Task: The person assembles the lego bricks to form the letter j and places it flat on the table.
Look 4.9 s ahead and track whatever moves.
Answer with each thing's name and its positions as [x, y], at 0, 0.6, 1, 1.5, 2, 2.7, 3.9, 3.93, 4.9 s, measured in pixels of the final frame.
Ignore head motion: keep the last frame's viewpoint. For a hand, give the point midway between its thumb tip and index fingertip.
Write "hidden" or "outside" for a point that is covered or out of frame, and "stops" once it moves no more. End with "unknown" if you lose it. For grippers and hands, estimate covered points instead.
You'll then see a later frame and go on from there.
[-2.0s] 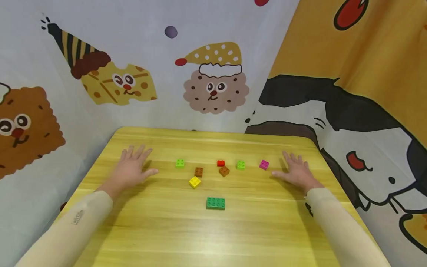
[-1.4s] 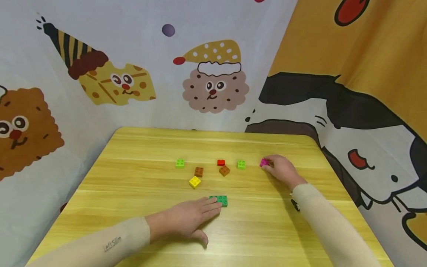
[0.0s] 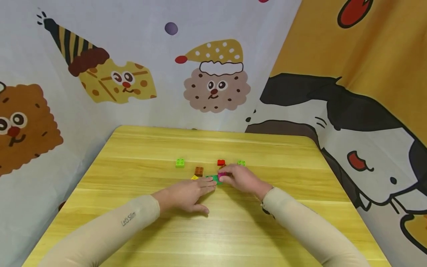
yellow square lego brick: [194, 178] [196, 180] [196, 181] [201, 177] [205, 178] stops
left hand: [213, 200] [200, 181] [198, 184] [204, 179] [209, 181] [209, 184] stops
right hand: [220, 178] [219, 177] [220, 177] [220, 177] [219, 177] [218, 179] [226, 170] [226, 170] [223, 172]

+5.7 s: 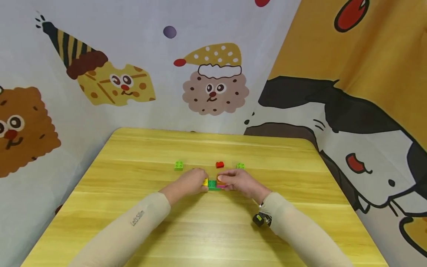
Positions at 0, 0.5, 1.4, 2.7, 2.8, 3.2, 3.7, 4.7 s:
lime green square lego brick: [240, 166] [240, 166] [240, 166] [227, 171] [223, 173] [221, 175] stops

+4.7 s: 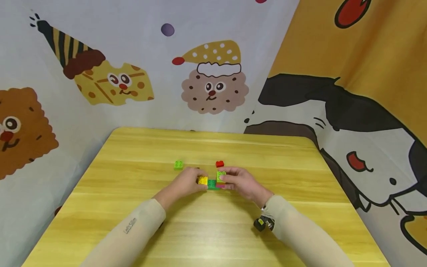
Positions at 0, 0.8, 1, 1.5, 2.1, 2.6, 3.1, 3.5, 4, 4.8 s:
brown square lego brick: [195, 171] [195, 171] [195, 171] [202, 170] [239, 172] [224, 170] [221, 172] stops
right hand: [221, 175] [222, 170] [215, 164] [204, 165] [242, 176] [227, 171] [221, 172] [221, 168] [219, 171] [218, 172]

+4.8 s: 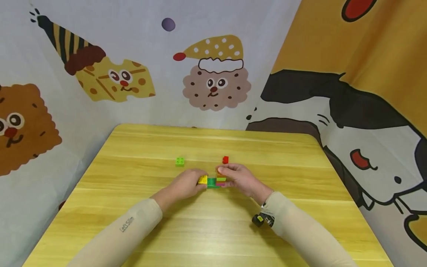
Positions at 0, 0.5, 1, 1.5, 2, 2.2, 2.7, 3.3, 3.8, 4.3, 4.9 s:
magenta square lego brick: [221, 184] [214, 182] stops
brown square lego brick: [221, 182] [214, 179] stops
lime green square lego brick: [221, 179] [214, 176] stops
lime green square lego brick: [180, 161] [180, 161] [180, 161] [180, 161] [179, 162] [184, 162] [213, 160] [213, 160] [222, 152] [215, 165] [215, 165]
right hand: [219, 169] [213, 166] [211, 165] [186, 155] [177, 159] [183, 155] [221, 160] [215, 160] [221, 150] [213, 166] [212, 166]

